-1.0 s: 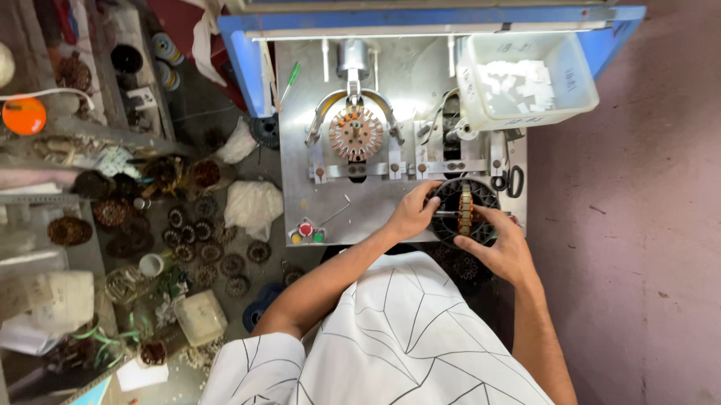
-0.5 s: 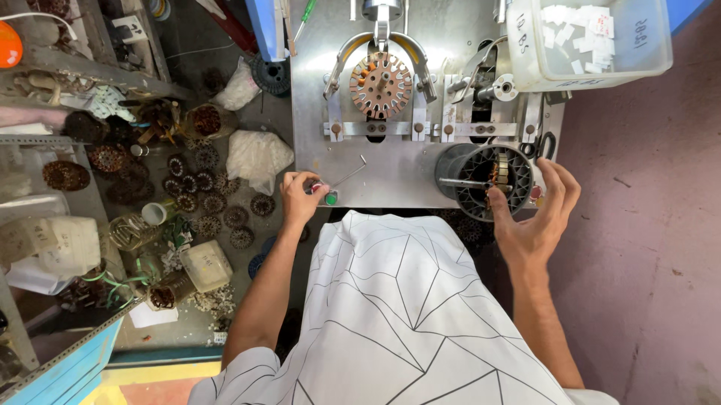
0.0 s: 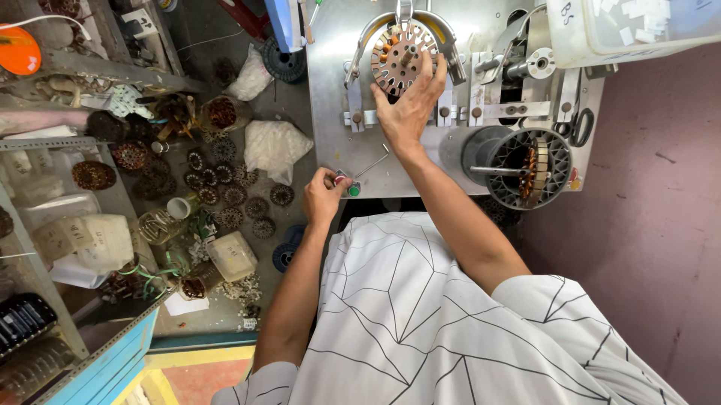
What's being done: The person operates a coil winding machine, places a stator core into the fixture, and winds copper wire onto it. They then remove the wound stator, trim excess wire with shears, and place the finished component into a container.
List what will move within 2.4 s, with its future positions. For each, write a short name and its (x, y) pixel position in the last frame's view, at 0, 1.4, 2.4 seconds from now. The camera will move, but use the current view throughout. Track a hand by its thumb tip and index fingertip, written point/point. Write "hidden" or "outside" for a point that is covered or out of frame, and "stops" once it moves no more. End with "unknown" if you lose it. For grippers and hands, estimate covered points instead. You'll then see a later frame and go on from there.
partly wound slotted stator core: (403, 58) (416, 61) (428, 56)
left hand: (351, 180)/(335, 180) (415, 97)/(386, 42) (425, 84)/(405, 34)
right hand: (373, 88)/(426, 50) (424, 190)/(443, 158) (601, 164)/(603, 141)

